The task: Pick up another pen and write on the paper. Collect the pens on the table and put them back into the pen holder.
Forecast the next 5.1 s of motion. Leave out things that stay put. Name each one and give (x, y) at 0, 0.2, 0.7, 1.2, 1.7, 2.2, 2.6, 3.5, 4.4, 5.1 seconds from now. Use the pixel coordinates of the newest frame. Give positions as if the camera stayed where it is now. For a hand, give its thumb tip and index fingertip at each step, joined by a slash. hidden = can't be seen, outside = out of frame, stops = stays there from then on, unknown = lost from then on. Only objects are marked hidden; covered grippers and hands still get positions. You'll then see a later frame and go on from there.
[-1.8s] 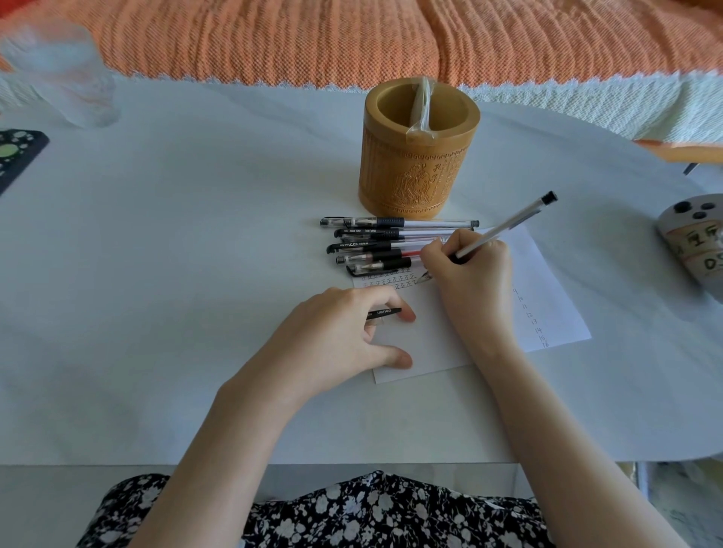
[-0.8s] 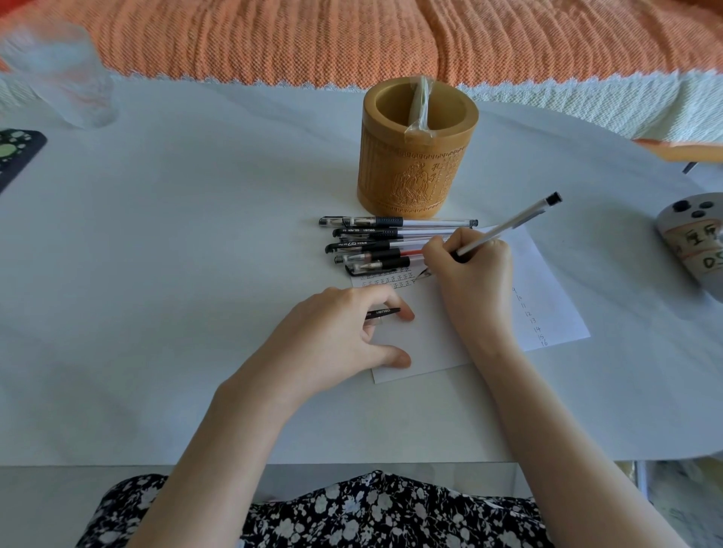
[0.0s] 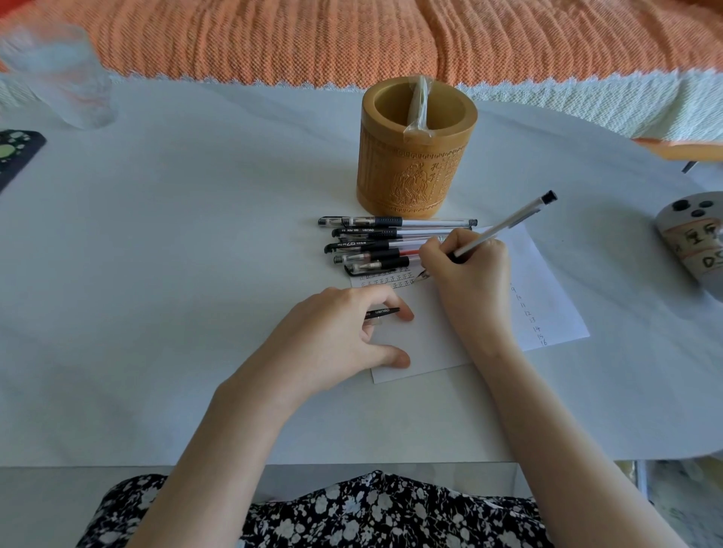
black gel pen: (487, 235) (484, 234) (486, 233) (486, 233) (503, 241) (462, 252) (448, 236) (404, 230) hidden hidden
black pen cap: (382, 313) (382, 313) (383, 313) (382, 313) (370, 284) (385, 287) (372, 268) (347, 243) hidden hidden
bunch of gel pens: (387, 243) (387, 243) (387, 243) (387, 243) (387, 243) (387, 243) (387, 243) (387, 243) (406, 244) (398, 250)
left hand: (418, 357)/(416, 318) (417, 358)/(415, 318) (418, 357)/(416, 317) (418, 357)/(416, 317) (409, 298)/(400, 270) (396, 290)/(405, 252) (397, 275)/(387, 292) (368, 242)/(355, 235) (383, 297)/(321, 222) (382, 294)/(322, 225)
right hand: (431, 244)/(449, 272) (430, 245)/(449, 272) (431, 244)/(450, 272) (434, 246)/(456, 267) (449, 220)/(431, 264) (400, 241)/(394, 279) (413, 251)/(386, 260) (439, 225)/(458, 211) (394, 275)/(417, 233) (396, 276)/(412, 254)

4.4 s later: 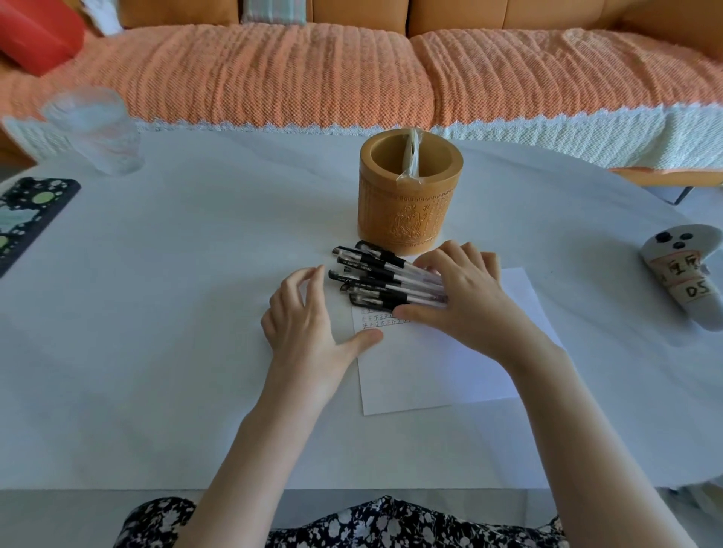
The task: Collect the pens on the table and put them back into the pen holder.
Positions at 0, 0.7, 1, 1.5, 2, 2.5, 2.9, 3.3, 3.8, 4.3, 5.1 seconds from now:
bunch of gel pens: (398, 281) (391, 287) (391, 288) (495, 250) (553, 219) (610, 188) (669, 143) (502, 207) (443, 216) (415, 216) (305, 189)
bamboo pen holder: (407, 193) (407, 193) (407, 193) (407, 193) (412, 191) (401, 232) (400, 234) (404, 238) stops
left hand: (381, 328)/(324, 258) (380, 324)/(325, 261) (380, 324)/(324, 268) (361, 290)/(317, 239) (428, 212)/(376, 134) (423, 259)/(359, 173) (421, 265)/(361, 175) (459, 161)/(444, 174) (404, 144)/(430, 192) (387, 141)/(427, 175) (299, 121)/(322, 145)
right hand: (391, 306)/(412, 267) (393, 307)/(408, 286) (398, 308)/(412, 291) (450, 272)/(450, 271) (469, 248)/(474, 253) (484, 233)/(489, 241) (468, 220)/(483, 245) (396, 246)/(401, 284) (388, 207)/(391, 265) (390, 196)/(392, 250) (390, 98)/(394, 142)

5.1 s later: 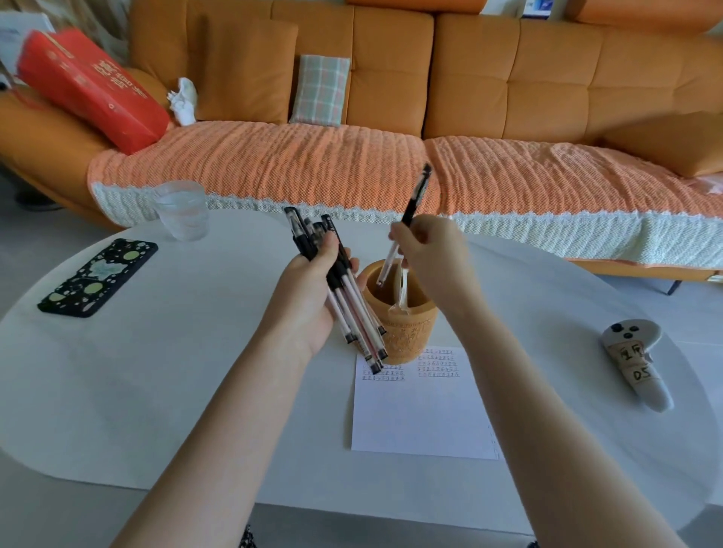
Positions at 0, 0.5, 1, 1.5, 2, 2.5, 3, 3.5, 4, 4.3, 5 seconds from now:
bunch of gel pens: (341, 288) (344, 289) (360, 287) (340, 292) (347, 289) (364, 280) (352, 283) (355, 280) (333, 270) (336, 274) (355, 282)
red-ink gel pen: hidden hidden hidden hidden hidden (385, 286) (450, 232) (417, 261) stops
left hand: (336, 234)/(349, 248) (345, 234)/(363, 250) (357, 232)/(381, 244) (348, 244)/(355, 239) (354, 240)/(362, 233) (370, 226)/(385, 225) (360, 234)/(367, 230) (360, 231)/(373, 231) (343, 231)/(352, 224) (347, 243)/(354, 232) (373, 245)/(397, 232)
right hand: (397, 220)/(398, 245) (356, 264)/(370, 279) (358, 272)/(372, 284) (398, 220)/(402, 226) (389, 252)/(395, 257) (371, 287)/(380, 290) (444, 233)/(448, 234) (355, 297)/(371, 295) (394, 249)/(395, 255) (385, 260)/(389, 263) (367, 273)/(373, 289)

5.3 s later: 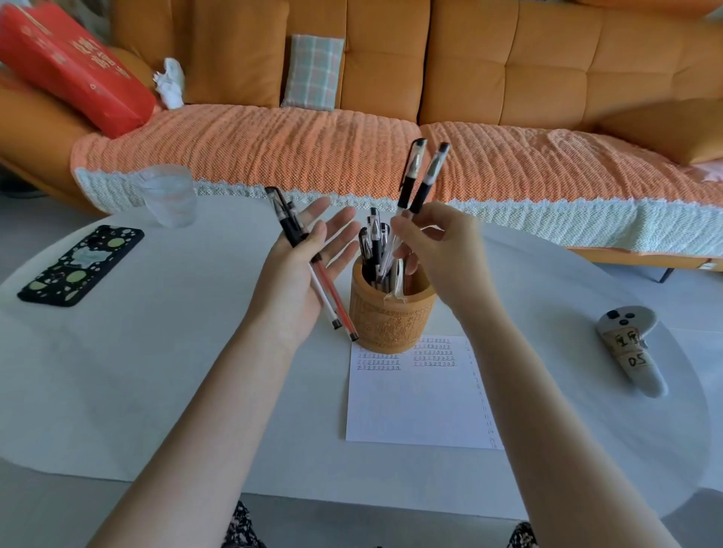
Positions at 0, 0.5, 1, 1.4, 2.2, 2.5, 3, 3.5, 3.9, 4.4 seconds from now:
bunch of gel pens: (313, 262) (321, 264) (342, 255) (326, 246) (331, 263) (324, 259) (338, 218) (376, 255) (379, 255) (388, 254)
red-ink gel pen: (324, 276) (330, 278) (333, 270) (336, 264) (447, 246) (441, 248) (423, 262) stops
left hand: (326, 225)/(337, 200) (340, 236)/(348, 209) (368, 231)/(375, 201) (352, 216)/(366, 196) (358, 232)/(375, 221) (319, 203)/(353, 222) (327, 186)/(355, 180) (372, 237)/(375, 212) (394, 226)/(345, 187) (390, 248)/(387, 209)
right hand: (396, 217)/(399, 229) (377, 255)/(385, 256) (387, 242)/(399, 171) (395, 212)/(395, 178) (486, 173)/(483, 175) (461, 195)/(457, 195) (440, 249)/(427, 244) (447, 265)/(428, 256) (369, 304)/(434, 249) (371, 316)/(434, 252)

